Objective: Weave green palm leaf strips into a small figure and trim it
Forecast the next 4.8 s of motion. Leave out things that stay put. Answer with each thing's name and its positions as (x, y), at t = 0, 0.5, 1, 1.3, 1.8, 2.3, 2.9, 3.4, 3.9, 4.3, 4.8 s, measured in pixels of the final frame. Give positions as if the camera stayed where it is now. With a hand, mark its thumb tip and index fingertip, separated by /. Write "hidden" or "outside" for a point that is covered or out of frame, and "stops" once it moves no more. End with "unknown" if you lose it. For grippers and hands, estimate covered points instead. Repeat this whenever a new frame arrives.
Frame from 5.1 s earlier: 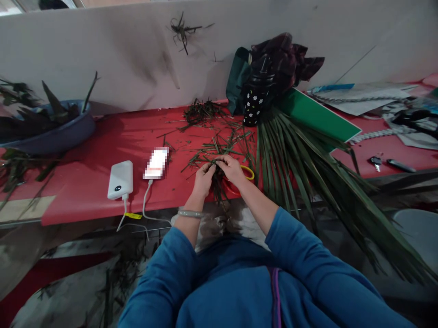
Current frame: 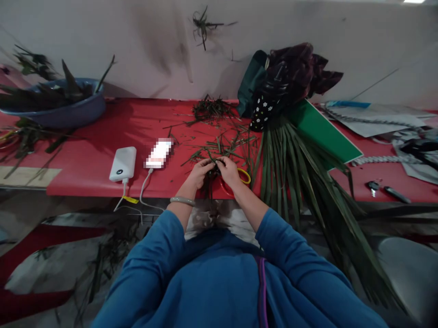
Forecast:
woven green palm leaf figure: (214, 166) (213, 166) (214, 166) (214, 166) (213, 166) (209, 161) (212, 164) (218, 159) (209, 156) stops
left hand: (216, 164)/(216, 161) (214, 164)/(212, 161) (214, 164)/(213, 161) (213, 163)/(212, 161) (214, 164)/(213, 161) (207, 158)/(205, 156) (210, 161)/(208, 158) (215, 170)/(216, 157) (210, 161)/(206, 156) stops
right hand: (217, 161)/(215, 161) (216, 162)/(215, 160) (217, 161)/(216, 161) (218, 160)/(217, 158) (217, 161)/(216, 161) (217, 160)/(218, 157) (218, 161)/(216, 163) (227, 156)/(224, 157) (213, 164)/(214, 164) stops

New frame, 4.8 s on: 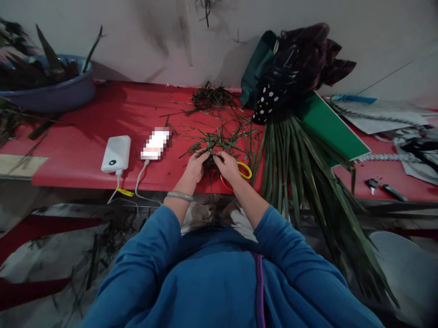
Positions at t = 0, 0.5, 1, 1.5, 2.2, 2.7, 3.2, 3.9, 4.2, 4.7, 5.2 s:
woven green palm leaf figure: (210, 149) (218, 150) (219, 150) (220, 151) (216, 152) stops
left hand: (210, 153)/(207, 150) (216, 158)/(214, 154) (214, 156)/(214, 156) (213, 154)/(214, 156) (216, 159)/(215, 156) (216, 160)/(215, 155) (213, 157)/(213, 154) (212, 160)/(211, 148) (210, 154)/(211, 153) (211, 155)/(208, 156) (212, 155)/(213, 154)
right hand: (214, 157)/(213, 158) (220, 152)/(217, 155) (217, 155)/(215, 154) (216, 156)/(215, 156) (218, 154)/(214, 154) (219, 154)/(216, 153) (220, 151)/(217, 153) (217, 157)/(216, 158) (217, 156)/(215, 159) (216, 156)/(216, 155) (222, 152)/(221, 155)

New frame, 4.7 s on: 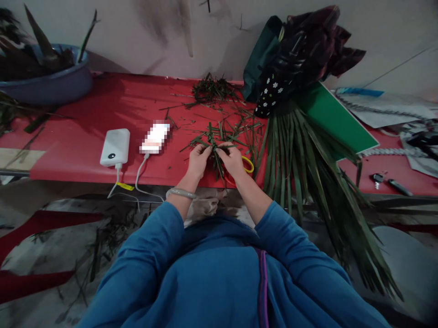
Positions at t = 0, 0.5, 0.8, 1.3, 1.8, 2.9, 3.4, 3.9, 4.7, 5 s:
left hand: (212, 148)/(210, 150) (214, 148)/(214, 147) (215, 149)/(214, 149) (219, 152)/(214, 147) (216, 154)/(217, 150) (217, 151)/(220, 153) (219, 153)/(219, 154) (219, 153)/(216, 155) (207, 143)/(213, 143) (211, 142)/(212, 144)

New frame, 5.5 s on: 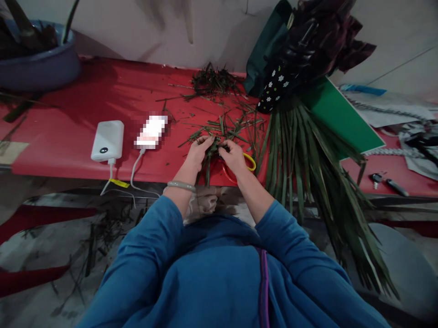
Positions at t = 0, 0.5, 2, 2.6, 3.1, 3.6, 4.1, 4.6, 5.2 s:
right hand: (220, 149)/(219, 149) (220, 146)/(220, 148) (222, 142)/(222, 143) (219, 145)/(217, 146) (219, 146)/(218, 148) (216, 147)/(216, 140) (216, 148)/(218, 146) stops

